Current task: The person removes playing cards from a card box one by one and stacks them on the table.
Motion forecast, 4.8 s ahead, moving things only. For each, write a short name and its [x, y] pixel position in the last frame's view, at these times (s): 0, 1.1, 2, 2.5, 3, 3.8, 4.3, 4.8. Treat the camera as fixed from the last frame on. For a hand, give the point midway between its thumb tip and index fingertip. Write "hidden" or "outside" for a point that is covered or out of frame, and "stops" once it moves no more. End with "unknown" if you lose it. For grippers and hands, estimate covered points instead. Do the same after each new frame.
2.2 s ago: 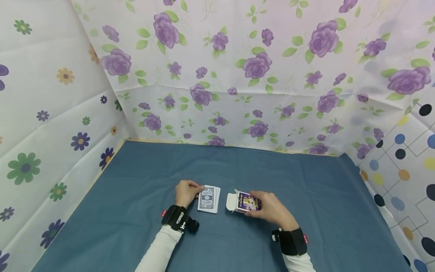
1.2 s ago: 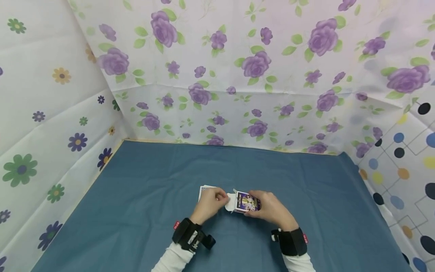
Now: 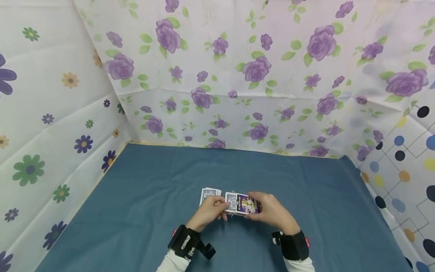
blue-backed playing card: [231, 202] [218, 198] [204, 200] [206, 200] [208, 199] stops
left hand: [227, 204] [207, 194] [198, 189] [199, 188] [200, 188] [200, 186] [233, 200] [233, 204]

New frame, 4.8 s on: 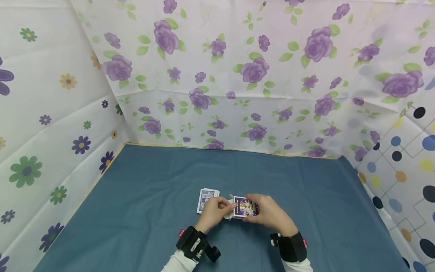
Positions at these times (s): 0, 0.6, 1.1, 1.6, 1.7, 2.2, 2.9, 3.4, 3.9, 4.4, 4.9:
blue-backed playing card: hidden hidden [230, 204] [222, 198] [221, 197] [215, 195] [200, 200] [204, 196] stops
left hand: [231, 205] [230, 207] [228, 205] [213, 197] [212, 196] [203, 192] [195, 188] [198, 188] [200, 191] [203, 188] [230, 206]

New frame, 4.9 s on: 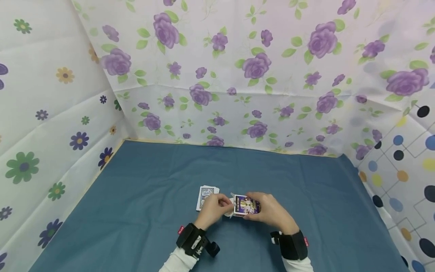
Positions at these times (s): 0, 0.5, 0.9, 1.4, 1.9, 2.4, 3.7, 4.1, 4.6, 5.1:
blue-backed playing card: hidden hidden [231, 202] [227, 198] [221, 194] [210, 200] [209, 196] [208, 198] stops
left hand: [230, 203] [230, 205] [227, 201] [218, 196] [208, 189] [203, 185] [199, 187] [200, 186] [229, 198] [233, 204]

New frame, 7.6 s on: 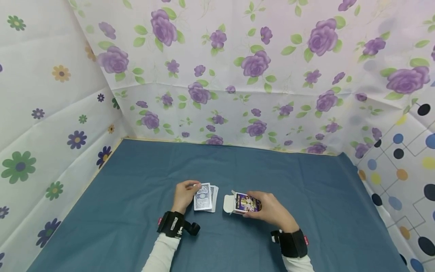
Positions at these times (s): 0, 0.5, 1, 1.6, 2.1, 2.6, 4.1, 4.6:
left hand: [198, 182] [202, 182] [204, 182] [206, 182] [212, 185] [229, 202] [225, 197] [225, 197]

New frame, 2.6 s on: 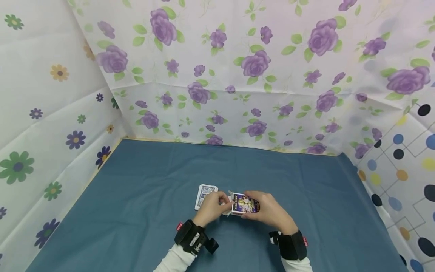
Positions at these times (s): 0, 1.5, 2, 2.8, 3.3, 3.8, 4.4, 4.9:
blue-backed playing card: hidden [230, 202] [231, 202] [221, 200] [202, 199] stops
left hand: [229, 203] [225, 198] [225, 197] [210, 192] [197, 183] stops

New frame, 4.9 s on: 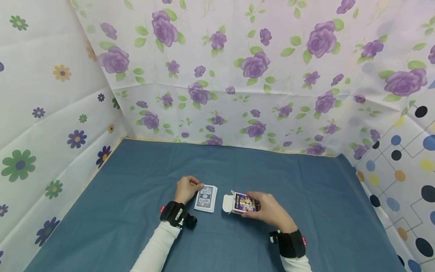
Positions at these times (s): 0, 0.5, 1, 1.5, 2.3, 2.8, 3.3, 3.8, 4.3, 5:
blue-backed playing card: hidden hidden hidden [230, 202] [224, 198] [221, 195] [213, 190] [202, 196] stops
left hand: [200, 183] [227, 201] [228, 206] [228, 206] [214, 195] [209, 190] [200, 182] stops

